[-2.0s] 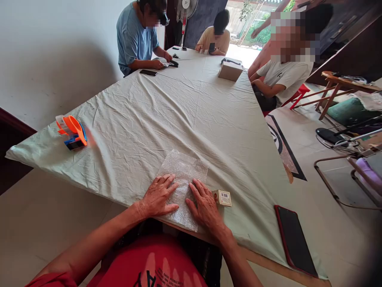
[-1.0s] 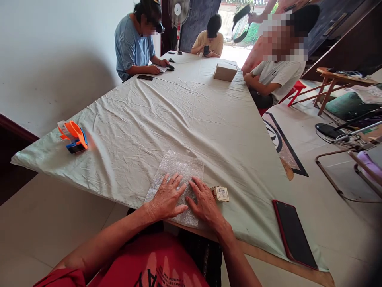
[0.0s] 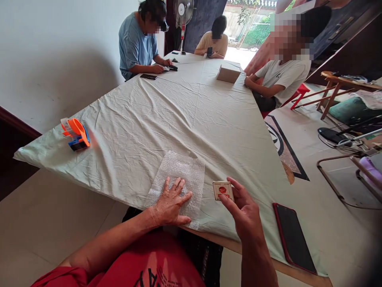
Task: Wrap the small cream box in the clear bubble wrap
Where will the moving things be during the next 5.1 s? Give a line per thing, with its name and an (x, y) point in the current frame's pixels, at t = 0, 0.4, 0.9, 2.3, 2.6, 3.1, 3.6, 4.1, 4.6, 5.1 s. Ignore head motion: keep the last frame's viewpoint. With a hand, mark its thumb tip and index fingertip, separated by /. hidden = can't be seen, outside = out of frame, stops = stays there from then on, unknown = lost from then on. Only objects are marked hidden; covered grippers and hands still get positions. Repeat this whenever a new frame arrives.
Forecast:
small cream box: (223, 191) (186, 180) (186, 186) (178, 188) (179, 188) (179, 188) (179, 188) (179, 189) (180, 187) (182, 187)
clear bubble wrap sheet: (178, 187) (176, 186) (177, 182) (174, 184) (175, 184) (176, 178) (177, 176) (175, 182) (175, 182) (178, 175)
left hand: (190, 223)/(191, 194) (191, 222)/(194, 189) (172, 204)/(175, 182) (159, 219)/(166, 196) (159, 209)/(166, 202) (169, 197)/(168, 199) (172, 189)/(173, 190) (164, 206)/(168, 208) (167, 204)/(169, 205) (176, 184)/(176, 185)
right hand: (219, 193)/(223, 178) (183, 181)/(184, 169) (184, 191)/(186, 178) (183, 200)/(184, 180) (180, 195)/(179, 184) (188, 202)/(187, 181) (185, 195)/(186, 183) (182, 197)/(182, 179) (181, 195)/(180, 180) (188, 189)/(191, 192)

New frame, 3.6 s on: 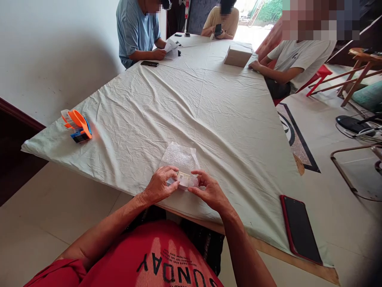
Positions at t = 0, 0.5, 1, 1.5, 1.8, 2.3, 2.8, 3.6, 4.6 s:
clear bubble wrap sheet: (181, 167) (179, 174) (179, 173) (182, 166) (181, 166) (184, 171) (186, 172) (185, 169) (193, 166)
left hand: (176, 180)/(177, 181) (168, 197)/(172, 198) (171, 195)/(173, 196) (180, 175)/(180, 177) (181, 174)/(180, 177) (180, 178)/(179, 181) (181, 179)/(182, 179) (162, 173)/(163, 167) (182, 179)/(181, 181)
right hand: (189, 186)/(190, 175) (186, 188)/(187, 171) (185, 186)/(184, 172) (192, 180)/(195, 183) (192, 178)/(196, 183) (190, 181)/(194, 185) (198, 180)/(196, 177) (178, 188)/(177, 179) (183, 185)/(178, 169)

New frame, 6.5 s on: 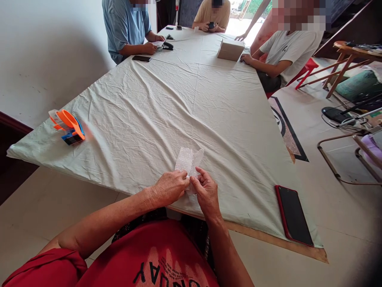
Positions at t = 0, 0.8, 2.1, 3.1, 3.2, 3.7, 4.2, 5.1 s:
small cream box: hidden hidden hidden (180, 184) (180, 186) (183, 193) (185, 175) (184, 175)
clear bubble wrap sheet: (189, 166) (186, 166) (185, 168) (184, 177) (185, 179) (184, 189) (185, 172) (184, 172)
left hand: (182, 187)/(187, 185) (183, 184)/(189, 177) (183, 187)/(189, 186) (181, 182)/(183, 177) (180, 181)/(179, 175) (176, 192)/(185, 178) (186, 168)/(183, 171) (184, 174)/(183, 157)
right hand: (191, 176)/(193, 168) (193, 186)/(190, 166) (191, 154)/(194, 152) (187, 175)/(188, 176) (188, 180)/(188, 182) (188, 193)/(182, 195) (187, 163)/(189, 167) (186, 163)/(184, 165)

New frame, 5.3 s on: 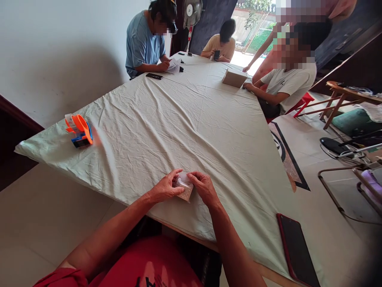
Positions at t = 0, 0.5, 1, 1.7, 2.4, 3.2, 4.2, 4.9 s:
left hand: (184, 191)/(183, 170) (185, 186)/(184, 170) (185, 183)/(186, 175) (183, 183)/(184, 172) (181, 182)/(184, 174) (181, 181)/(183, 175) (179, 186)/(180, 170) (176, 184)/(180, 175)
right hand: (188, 174)/(186, 179) (189, 178)/(188, 184) (189, 179)/(185, 184) (188, 183)/(182, 182) (186, 186)/(181, 183) (184, 197)/(190, 178) (184, 195)/(191, 176) (192, 190)/(190, 183)

